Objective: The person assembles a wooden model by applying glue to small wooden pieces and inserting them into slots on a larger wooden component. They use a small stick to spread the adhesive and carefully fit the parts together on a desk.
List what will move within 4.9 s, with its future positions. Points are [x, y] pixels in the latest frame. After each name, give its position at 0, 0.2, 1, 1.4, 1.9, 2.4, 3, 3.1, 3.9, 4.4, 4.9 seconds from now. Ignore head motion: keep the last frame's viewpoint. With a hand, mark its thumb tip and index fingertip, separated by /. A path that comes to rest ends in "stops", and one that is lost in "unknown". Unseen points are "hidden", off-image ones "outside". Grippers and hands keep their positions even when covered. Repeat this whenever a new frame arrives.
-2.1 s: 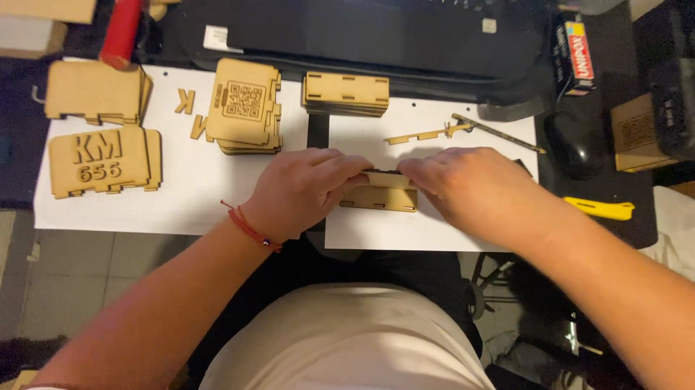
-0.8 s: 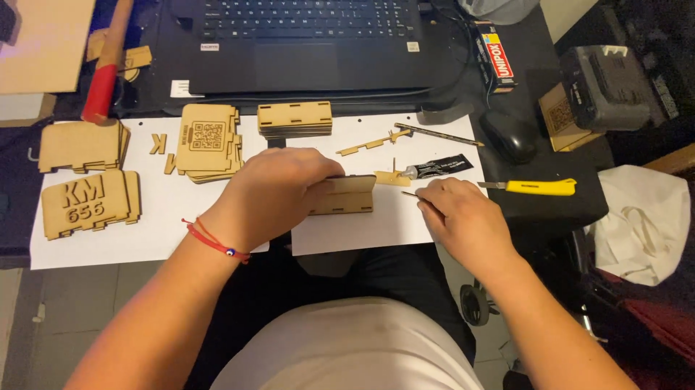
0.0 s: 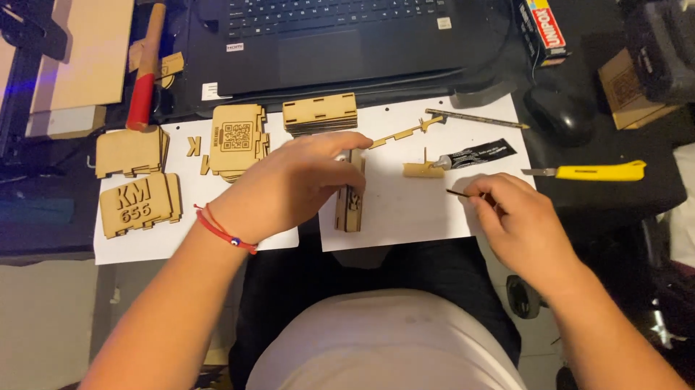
wooden KM 656 panel with slotted base: [351, 191] [355, 200] [356, 197] [352, 198] [335, 194] [331, 198] [332, 199] [327, 202] [301, 234] [308, 230] [311, 224]
small thin dark stick: [460, 194] [463, 202] [432, 207] stops
narrow notched wooden strip: [404, 133] [404, 133] [404, 133] [369, 144] [404, 117] [406, 168] [365, 163] [373, 163] [317, 149] [294, 141] [315, 188]
left hand: [338, 173]/[351, 192] [338, 190]/[369, 189] [377, 258]/[363, 142] [362, 257]/[337, 133] [346, 249]/[320, 131] [341, 259]/[327, 147] [342, 255]/[310, 143] [337, 262]/[303, 141] [323, 329]/[253, 129] [333, 322]/[241, 125] [342, 300]/[233, 115]
right hand: [480, 202]/[471, 195] [471, 211]/[457, 198] [449, 205]/[439, 200] [388, 136]/[384, 146] [414, 105]/[410, 109] [418, 154]/[401, 144] [363, 158]/[363, 161] [369, 158]/[373, 161] [305, 143]/[335, 138] [302, 161]/[351, 166] [299, 189]/[349, 193]

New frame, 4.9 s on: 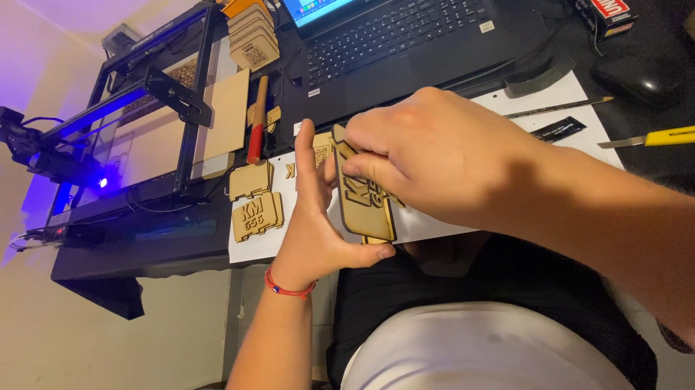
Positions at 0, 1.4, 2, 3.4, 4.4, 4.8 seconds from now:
wooden KM 656 panel with slotted base: [365, 190] [330, 232] [341, 241] [323, 221] [320, 203] [401, 183]
narrow notched wooden strip: [367, 165] [372, 129] [338, 110] [355, 183] [484, 124] [517, 109]
left hand: [393, 246]/[308, 120] [372, 254]/[247, 170] [378, 265]/[262, 187] [372, 258]/[242, 176] [359, 250]/[276, 149] [416, 230]/[374, 134]
right hand: [353, 164]/[392, 164] [348, 98]/[394, 120] [317, 78]/[368, 87] [350, 153]/[389, 160] unknown

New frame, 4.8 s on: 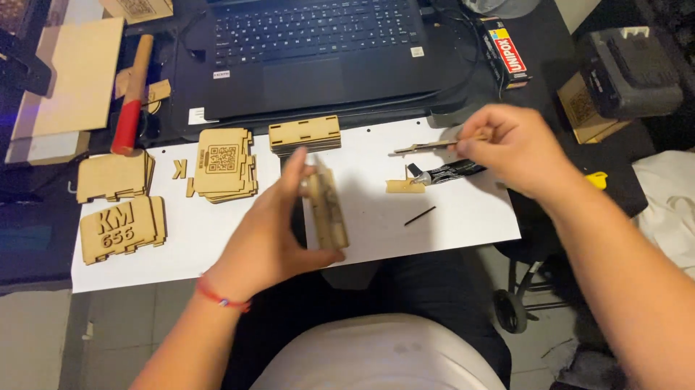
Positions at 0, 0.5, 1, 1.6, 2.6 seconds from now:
wooden KM 656 panel with slotted base: [327, 210] [348, 196] [348, 206] stops
narrow notched wooden strip: [440, 144] [410, 151] stops
left hand: [339, 263]/[299, 150] [362, 256]/[335, 156] [323, 236]/[312, 201] [327, 193]/[327, 190] [329, 195]/[328, 188]
right hand: [460, 147]/[464, 142] [436, 169]/[434, 170] [378, 257]/[377, 238] [377, 203]/[376, 188] [381, 203]/[384, 194]

